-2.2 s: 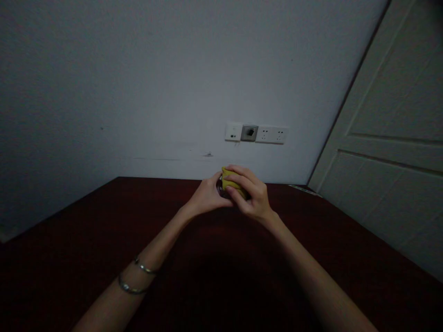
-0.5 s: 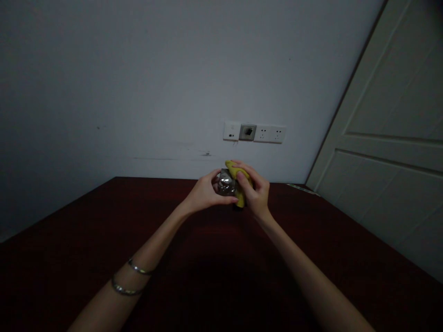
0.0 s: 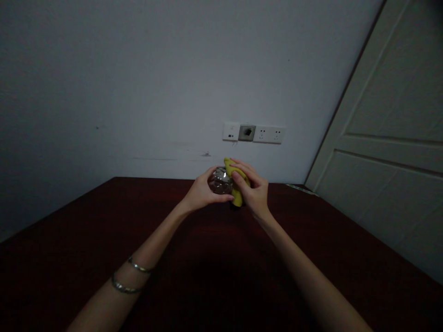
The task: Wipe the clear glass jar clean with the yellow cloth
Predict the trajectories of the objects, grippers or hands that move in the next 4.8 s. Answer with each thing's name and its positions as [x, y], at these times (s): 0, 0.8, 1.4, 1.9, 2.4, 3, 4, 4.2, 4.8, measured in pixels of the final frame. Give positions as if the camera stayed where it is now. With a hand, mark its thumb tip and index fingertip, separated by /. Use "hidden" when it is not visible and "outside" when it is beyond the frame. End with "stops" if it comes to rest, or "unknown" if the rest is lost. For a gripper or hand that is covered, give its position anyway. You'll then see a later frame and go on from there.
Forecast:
left hand: [234, 199]/[227, 171] [232, 195]/[225, 183] [234, 192]/[229, 183] [231, 186]/[228, 191] unknown
right hand: [234, 174]/[229, 167] [226, 177]/[224, 170] [233, 180]/[229, 167] [220, 202]/[227, 163] [226, 186]/[235, 162] [229, 181]/[228, 164] [228, 177]/[224, 172] [233, 171]/[227, 170] [230, 173]/[226, 170]

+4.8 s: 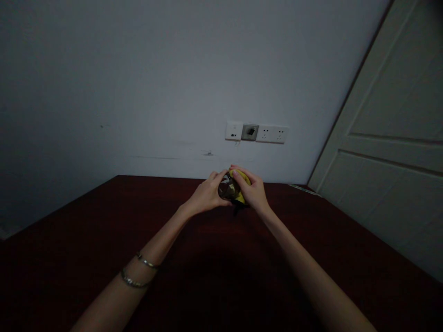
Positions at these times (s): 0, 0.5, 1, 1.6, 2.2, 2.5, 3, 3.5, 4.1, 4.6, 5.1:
clear glass jar: [228, 187] [227, 186] [227, 184] [225, 184] [224, 181] [224, 181] [223, 181] [225, 179] [227, 176] [223, 179] [225, 184]
yellow cloth: [241, 185] [241, 187] [242, 186] [237, 178] [239, 184] [239, 184] [238, 183] [244, 182] [242, 177] [239, 180] [238, 184]
left hand: [233, 206]/[230, 170] [236, 204]/[232, 177] [237, 201]/[234, 176] [235, 197]/[231, 177] [236, 197]/[233, 184] [236, 196]/[233, 184] [235, 196]/[232, 181] [235, 187]/[231, 186] [229, 187]/[227, 174] [232, 195]/[227, 176] [237, 203]/[234, 176]
right hand: [233, 172]/[229, 169] [233, 174]/[229, 170] [234, 174]/[229, 170] [228, 177]/[223, 172] [233, 179]/[229, 173] [232, 179]/[228, 173] [233, 177]/[228, 172] [234, 192]/[232, 162] [225, 186]/[236, 160] [223, 183]/[232, 163] [233, 177]/[227, 174]

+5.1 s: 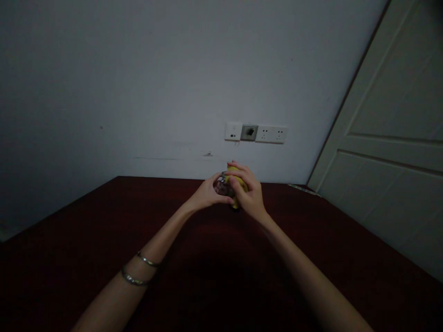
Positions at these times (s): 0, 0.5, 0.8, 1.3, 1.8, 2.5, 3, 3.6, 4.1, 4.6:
left hand: [235, 203]/[233, 177] [235, 206]/[231, 173] [236, 203]/[231, 172] [236, 200]/[231, 178] [237, 202]/[234, 179] [237, 192]/[233, 178] [238, 194]/[232, 183] [238, 195]/[232, 183] [237, 193]/[231, 184] [236, 192]/[232, 185]

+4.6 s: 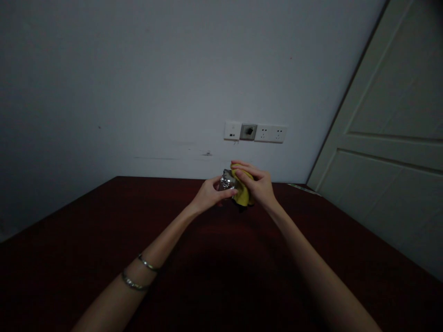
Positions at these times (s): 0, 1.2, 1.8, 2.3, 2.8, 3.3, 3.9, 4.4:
left hand: [237, 191]/[233, 184] [236, 204]/[226, 169] [234, 199]/[226, 178] [238, 201]/[229, 175] [238, 206]/[232, 175] [238, 208]/[231, 175] [239, 199]/[229, 175] [235, 191]/[228, 178]
right hand: [236, 172]/[231, 169] [225, 188]/[231, 164] [233, 173]/[226, 166] [236, 171]/[228, 169] [229, 176]/[223, 174] [229, 175]/[223, 173] [230, 174]/[224, 170] [233, 175]/[227, 168]

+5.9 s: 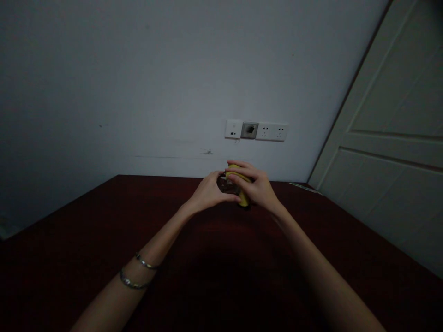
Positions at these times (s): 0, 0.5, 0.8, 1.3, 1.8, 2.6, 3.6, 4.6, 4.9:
left hand: [240, 199]/[231, 176] [233, 181]/[231, 179] [234, 178]/[232, 180] [229, 200]/[224, 169] [232, 203]/[229, 174] [237, 202]/[233, 171] [237, 196]/[233, 176] [239, 199]/[236, 174] [238, 196]/[235, 173]
right hand: [230, 177]/[224, 171] [229, 199]/[229, 158] [223, 197]/[229, 156] [226, 188]/[234, 159] [223, 187]/[230, 162] [234, 175]/[226, 174] [230, 174]/[223, 171] [241, 169]/[234, 164] [234, 175]/[227, 169]

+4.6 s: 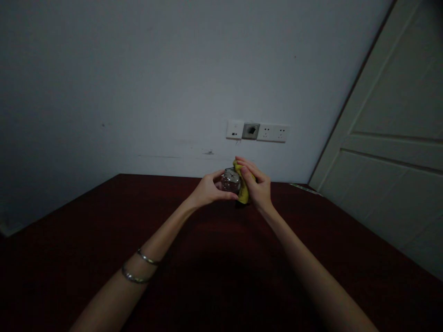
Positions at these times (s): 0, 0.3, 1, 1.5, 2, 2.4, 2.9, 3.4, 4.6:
clear glass jar: [230, 181] [225, 179] [227, 175] [235, 172] [231, 176] [228, 180] [226, 184] [227, 184] [223, 175]
yellow cloth: [242, 184] [239, 181] [239, 178] [252, 172] [247, 173] [240, 177] [235, 173] [239, 176] [240, 180]
left hand: [239, 199]/[237, 174] [239, 196]/[236, 173] [236, 185]/[232, 182] [225, 200]/[234, 159] [238, 201]/[240, 162] [241, 204]/[239, 165] [242, 202]/[238, 165] [241, 202]/[239, 170] [241, 190]/[236, 174]
right hand: [241, 169]/[235, 164] [234, 175]/[228, 169] [223, 197]/[231, 157] [233, 180]/[244, 150] [233, 176]/[238, 151] [241, 173]/[228, 167] [233, 181]/[221, 174] [233, 177]/[223, 172] [234, 180]/[226, 175]

